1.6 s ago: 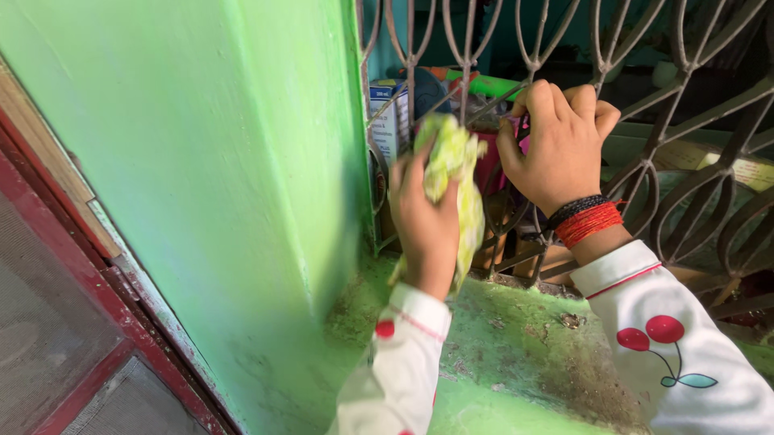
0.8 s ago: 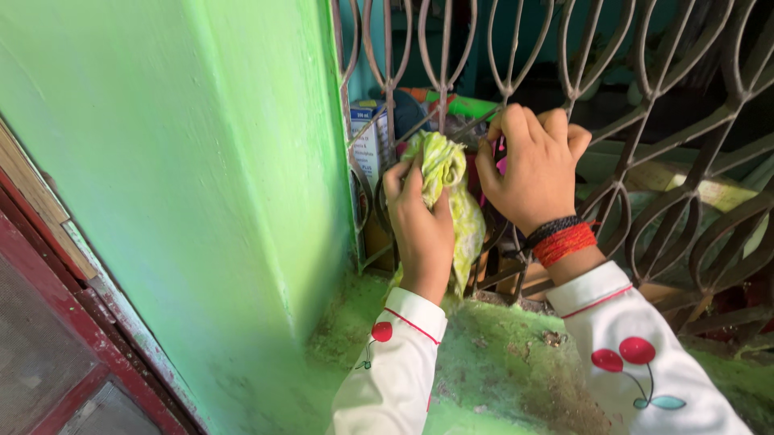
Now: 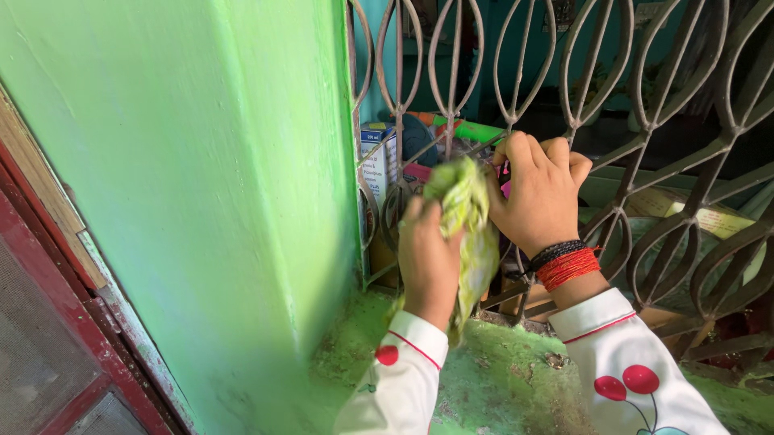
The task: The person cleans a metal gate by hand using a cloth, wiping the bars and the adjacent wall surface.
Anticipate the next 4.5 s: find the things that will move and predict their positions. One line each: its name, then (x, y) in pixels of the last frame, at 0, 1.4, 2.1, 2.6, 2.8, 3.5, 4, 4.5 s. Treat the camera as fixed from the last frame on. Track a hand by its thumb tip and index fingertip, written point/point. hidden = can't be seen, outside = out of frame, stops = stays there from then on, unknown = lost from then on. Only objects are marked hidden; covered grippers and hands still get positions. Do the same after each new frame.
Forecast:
yellow-green patterned cloth: (467, 230) (395, 249) (397, 255) (398, 291) (409, 285) (372, 249) (372, 236) (365, 223)
left hand: (461, 231)/(445, 214) (386, 238)/(368, 232) (389, 254)/(375, 234) (391, 282)/(368, 269) (403, 273)/(360, 264) (346, 231)/(368, 228) (331, 256)/(325, 239) (324, 266)/(309, 242)
right hand: (489, 171)/(504, 162) (491, 173)/(504, 166) (489, 176)/(508, 168) (487, 182)/(510, 166) (483, 188)/(511, 168) (384, 223)/(349, 187) (345, 261)/(337, 245) (358, 250)/(340, 225)

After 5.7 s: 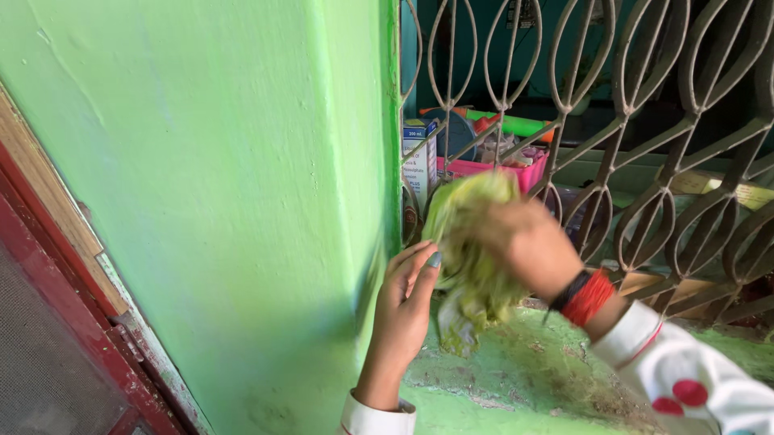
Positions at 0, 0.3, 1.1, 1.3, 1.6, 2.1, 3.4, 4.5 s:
yellow-green patterned cloth: (469, 254) (477, 252) (458, 265) (465, 277) (490, 261) (514, 242) (589, 222) (534, 288)
left hand: (433, 268)/(433, 247) (440, 259)/(431, 234) (433, 271)/(411, 240) (434, 272)/(412, 242) (432, 269)/(410, 240) (456, 268)/(418, 236) (461, 270)/(449, 249) (450, 253)/(454, 287)
right hand: (489, 244)/(464, 231) (481, 245)/(462, 226) (451, 263)/(433, 244) (465, 286)/(443, 274) (506, 244)/(482, 235) (489, 261)/(485, 226) (587, 192)/(571, 162) (551, 293)/(534, 291)

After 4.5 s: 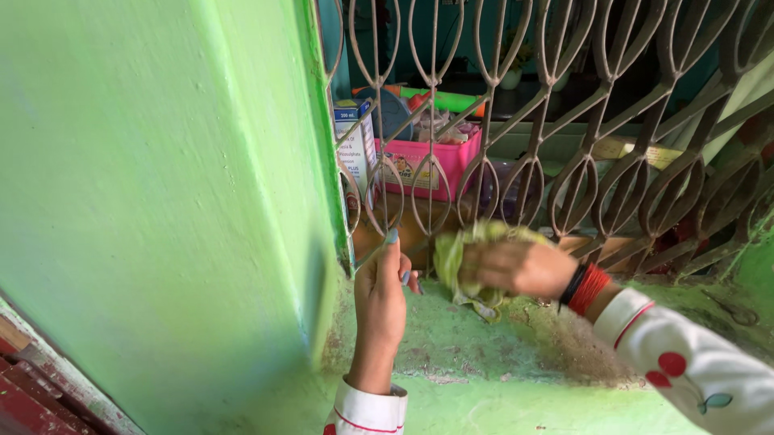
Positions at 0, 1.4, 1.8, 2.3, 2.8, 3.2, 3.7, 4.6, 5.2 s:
yellow-green patterned cloth: (478, 263) (484, 267) (497, 264) (518, 248) (538, 231) (557, 221) (550, 232) (546, 253) (540, 257)
left hand: (390, 240)/(399, 274) (366, 265)/(387, 248) (391, 281)/(393, 260) (451, 265)/(433, 249) (464, 243)/(445, 224) (481, 236)/(465, 216) (472, 245)/(460, 228) (488, 244)/(476, 226) (493, 246)/(485, 229)
right hand: (494, 267)/(477, 267) (496, 257)/(472, 257) (504, 260)/(487, 257) (529, 234)/(512, 232) (543, 220)/(526, 192) (577, 196)/(551, 161) (567, 205)/(539, 182) (566, 247)/(540, 221) (555, 263)/(534, 228)

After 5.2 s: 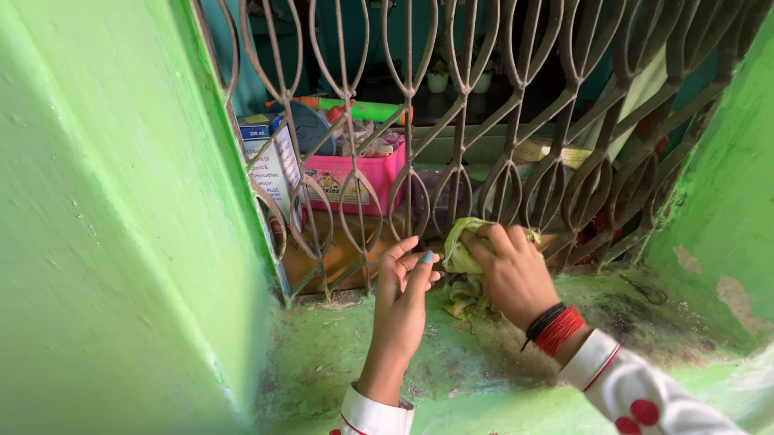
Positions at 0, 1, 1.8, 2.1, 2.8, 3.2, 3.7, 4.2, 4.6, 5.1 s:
yellow-green patterned cloth: (474, 263) (531, 218) (545, 234) (535, 264) (544, 266) (577, 239) (627, 243) (596, 257) (634, 229) (603, 252)
left hand: (425, 261)/(417, 241) (432, 262)/(424, 242) (453, 277)/(441, 258) (456, 260)/(445, 241) (473, 249)/(462, 230) (498, 244)/(488, 226) (534, 251)/(523, 233) (557, 211)/(540, 188) (576, 175)/(549, 144) (597, 168)/(546, 129)
right hand: (489, 268)/(466, 235) (548, 180)/(527, 161) (565, 218)/(536, 187) (543, 273)/(519, 255) (576, 263)/(549, 243) (577, 205)/(573, 177) (676, 195)/(644, 183) (607, 234)/(617, 213) (665, 173)/(681, 142) (612, 216)/(629, 186)

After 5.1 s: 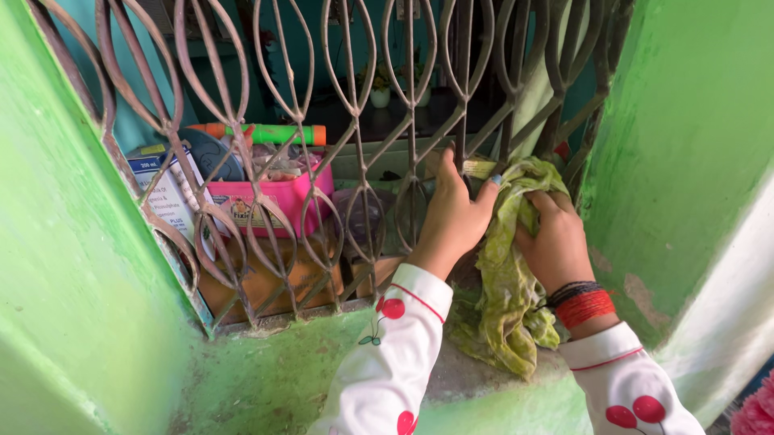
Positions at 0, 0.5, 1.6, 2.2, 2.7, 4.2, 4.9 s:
yellow-green patterned cloth: (510, 260) (523, 260) (516, 242) (533, 250) (552, 231) (538, 285) (485, 236)
left hand: (493, 179)/(445, 143) (473, 185)/(450, 151) (468, 184)/(447, 148) (471, 187)/(448, 149) (478, 188)/(449, 150) (480, 189)/(446, 149) (476, 198)/(440, 145)
right hand: (516, 224)/(529, 194) (535, 191)/(537, 163) (525, 181)/(540, 149) (561, 216)/(555, 191) (575, 177)/(573, 148) (552, 262)/(541, 239) (483, 171)/(492, 130)

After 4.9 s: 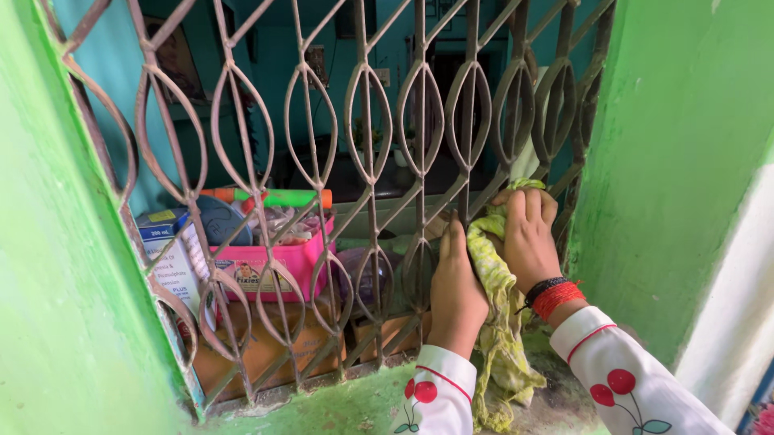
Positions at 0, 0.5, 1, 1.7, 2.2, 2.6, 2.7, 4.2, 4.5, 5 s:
yellow-green patterned cloth: (499, 296) (497, 301) (527, 300) (431, 306) (479, 322) (376, 302) (331, 293) (411, 363) (400, 301) (401, 369)
left hand: (491, 261)/(454, 212) (489, 265)/(454, 213) (516, 259)/(457, 217) (338, 306)/(305, 307) (458, 295)/(434, 303) (369, 241)/(335, 247) (397, 238)/(353, 230) (392, 309)/(371, 303) (418, 273)/(390, 250) (383, 373)/(357, 343)
right hand: (491, 234)/(499, 198) (491, 238)/(497, 207) (529, 251)/(511, 229) (493, 236)/(490, 207) (464, 241)/(455, 228) (435, 227)/(453, 182) (428, 229)/(446, 191) (438, 238)/(452, 201) stops

